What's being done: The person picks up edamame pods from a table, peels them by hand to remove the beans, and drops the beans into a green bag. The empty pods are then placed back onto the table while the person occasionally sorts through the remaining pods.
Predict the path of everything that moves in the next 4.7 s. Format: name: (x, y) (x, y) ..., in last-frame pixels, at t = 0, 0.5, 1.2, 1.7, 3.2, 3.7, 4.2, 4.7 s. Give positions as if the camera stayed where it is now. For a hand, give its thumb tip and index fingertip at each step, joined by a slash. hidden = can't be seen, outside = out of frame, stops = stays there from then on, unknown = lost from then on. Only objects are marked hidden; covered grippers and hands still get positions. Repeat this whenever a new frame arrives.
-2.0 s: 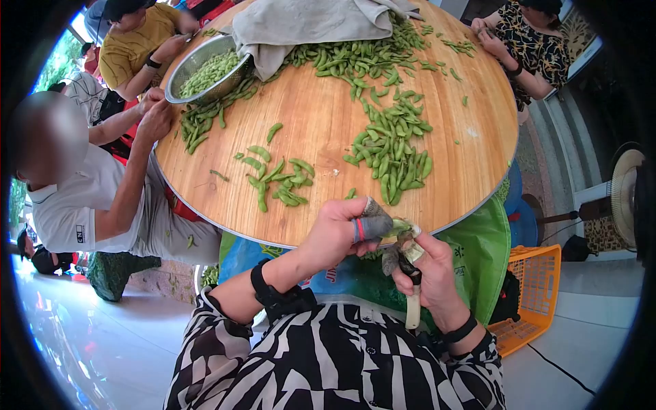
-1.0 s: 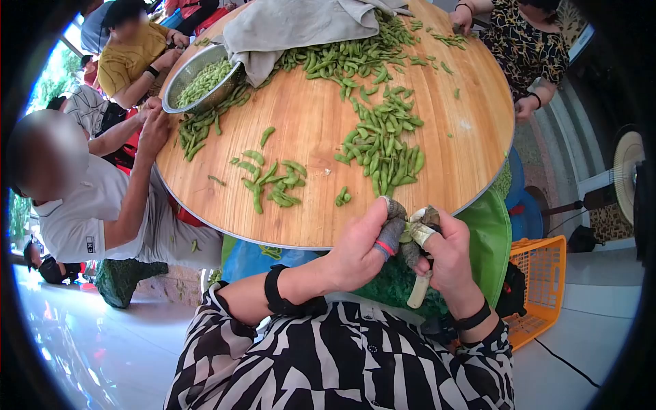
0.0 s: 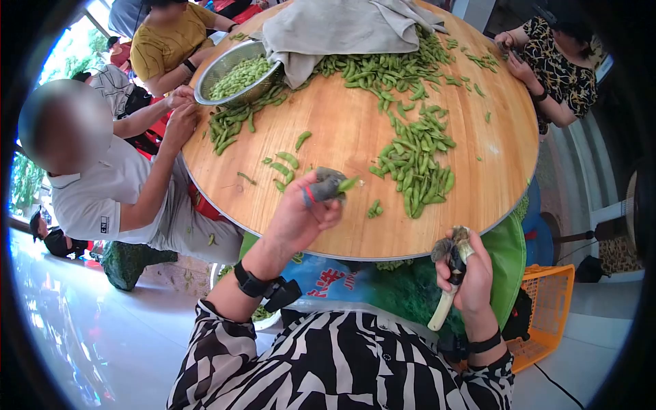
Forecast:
small knife with cream handle: (452, 284) (433, 298) (432, 294) (425, 291) (431, 292) (432, 291) (438, 275) (432, 259)
green edamame pod: (374, 209) (374, 209) (374, 209) (380, 210) (412, 238) (414, 242) (416, 256) hidden
left hand: (321, 176)/(338, 180) (332, 174)/(335, 155) (355, 193)/(360, 180) (376, 211)/(374, 201) (411, 244)/(417, 228) (404, 252)/(412, 237) (406, 255)/(412, 259) (414, 246)/(413, 254)
right hand: (462, 248)/(449, 234) (440, 259)/(425, 252) (435, 262)/(417, 252) (426, 258)/(407, 245) (432, 249)/(417, 227) (432, 254)/(413, 233) (416, 261)/(422, 254) (416, 262)/(424, 252)

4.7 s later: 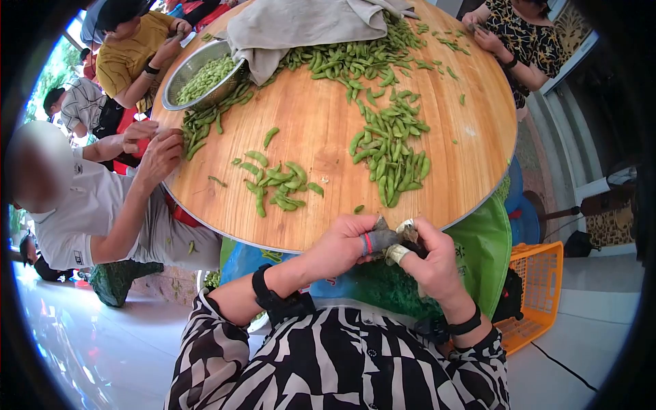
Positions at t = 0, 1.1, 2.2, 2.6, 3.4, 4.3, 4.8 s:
small knife with cream handle: (412, 249) (422, 284) (414, 279) (410, 280) (413, 286) (416, 278) (424, 248)
green edamame pod: hidden hidden (331, 157) (392, 219) (393, 229) (392, 224) (404, 239)
left hand: (391, 237)/(392, 245) (314, 210)/(332, 199) (323, 177)/(324, 163) (380, 231)/(380, 204) (376, 232)/(381, 211) (378, 216)/(380, 216) (395, 245)/(398, 240)
right hand: (395, 253)/(403, 242) (418, 252)/(405, 246) (412, 248)/(393, 232) (411, 240)/(389, 215) (412, 240)/(388, 221) (409, 242)/(392, 221) (408, 252)/(415, 233)

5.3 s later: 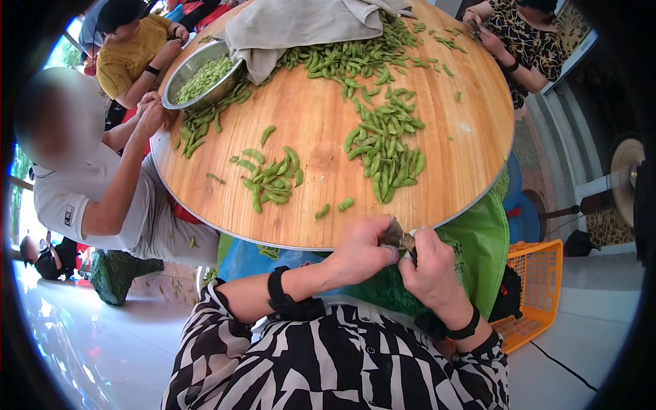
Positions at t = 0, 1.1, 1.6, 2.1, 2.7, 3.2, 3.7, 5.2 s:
small knife with cream handle: (412, 251) (431, 260) (420, 281) (403, 295) (400, 259) (386, 249) (373, 253) (356, 250)
green edamame pod: (404, 244) (392, 266) hidden hidden hidden hidden hidden hidden
left hand: (393, 254)/(401, 241) (370, 279)/(384, 263) (305, 233)/(322, 219) (313, 198)/(327, 191) (327, 217)/(336, 214) (318, 216)/(330, 219) (325, 231)/(329, 223) (323, 228)/(325, 222)
right hand: (407, 256)/(414, 243) (421, 265)/(423, 252) (411, 255)/(403, 249) (401, 270)/(383, 252) (393, 259)/(388, 237) (380, 252)/(379, 231) (370, 264)/(376, 249) (368, 262)/(376, 256)

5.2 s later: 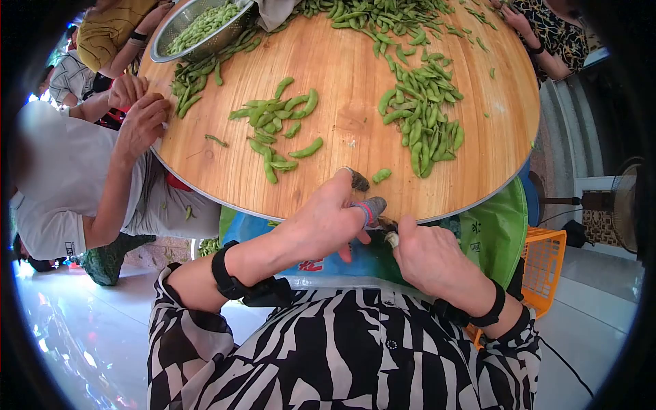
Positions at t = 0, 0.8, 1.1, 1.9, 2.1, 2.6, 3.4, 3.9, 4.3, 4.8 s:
small knife with cream handle: (392, 230) (426, 255) (427, 257) (393, 228) (390, 228) (387, 229) (408, 232) (396, 241) (387, 234) (387, 233)
left hand: (362, 206)/(360, 198) (366, 202)/(365, 195) (364, 200)/(362, 193) (376, 201)/(361, 195) (381, 204)/(359, 198) (382, 205)/(360, 199) (356, 190)/(362, 184) (370, 205)/(358, 198) (386, 204)/(357, 199) (368, 207)/(350, 195)
right hand: (405, 244)/(413, 238) (411, 235)/(409, 247) (411, 233)/(402, 248) (400, 241)/(412, 238) (398, 243)/(410, 240) (401, 241)/(409, 239) (413, 245)/(423, 241) (395, 243)/(406, 247) stops

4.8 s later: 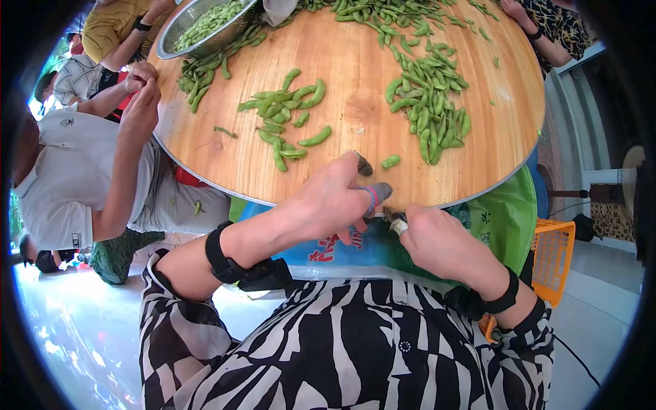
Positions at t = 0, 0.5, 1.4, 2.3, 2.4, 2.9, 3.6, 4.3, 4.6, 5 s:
small knife with cream handle: (398, 220) (403, 227) (386, 223) (426, 243) (424, 248) (418, 255) (435, 240) (406, 218) stops
left hand: (377, 192)/(360, 182) (367, 192)/(357, 188) (387, 196)/(358, 182) (371, 193)/(358, 183) (372, 194)/(357, 185) (373, 197)/(353, 188) (398, 182)/(372, 172) (396, 182)/(370, 175) (394, 179)/(373, 171) (373, 166)/(371, 164)
right hand: (407, 234)/(417, 230) (403, 234)/(413, 236) (402, 236)/(407, 231) (405, 225)/(411, 237) (404, 230)/(407, 243) (398, 231)/(398, 245) (421, 221)/(429, 232) (407, 225)/(416, 227) (410, 228)/(421, 228) (412, 231)/(424, 231)

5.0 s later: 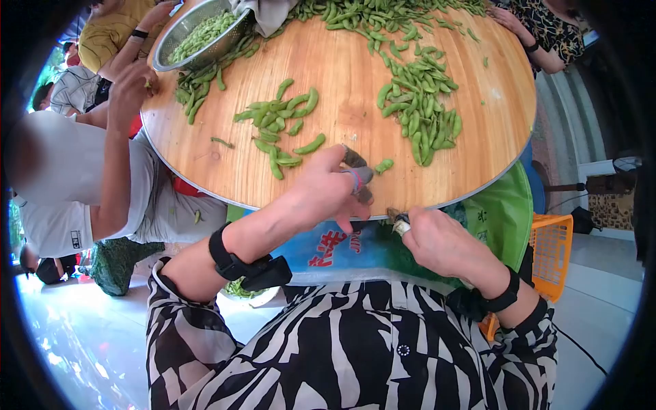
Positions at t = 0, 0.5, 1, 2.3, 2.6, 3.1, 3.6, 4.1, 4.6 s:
small knife with cream handle: (402, 220) (457, 220) (453, 224) (451, 236) (447, 228) (445, 237) (447, 243) (452, 247) (454, 247)
short green edamame pod: (384, 165) (384, 165) (398, 169) (420, 181) (422, 177) (422, 182) (418, 195) (417, 196) (416, 203)
left hand: (366, 170)/(364, 169) (382, 162)/(375, 142) (402, 174)/(407, 164) (419, 180)/(407, 152) (424, 182)/(413, 154) (421, 180)/(420, 170) (412, 187)/(422, 187) (418, 202)/(423, 188) (417, 191)/(422, 196)
right hand: (408, 232)/(419, 232) (448, 216)/(438, 195) (453, 201)/(430, 194) (446, 202)/(423, 174) (442, 201)/(424, 171) (446, 204)/(425, 179) (441, 213)/(421, 187) (450, 212)/(425, 188) (446, 217)/(428, 193)

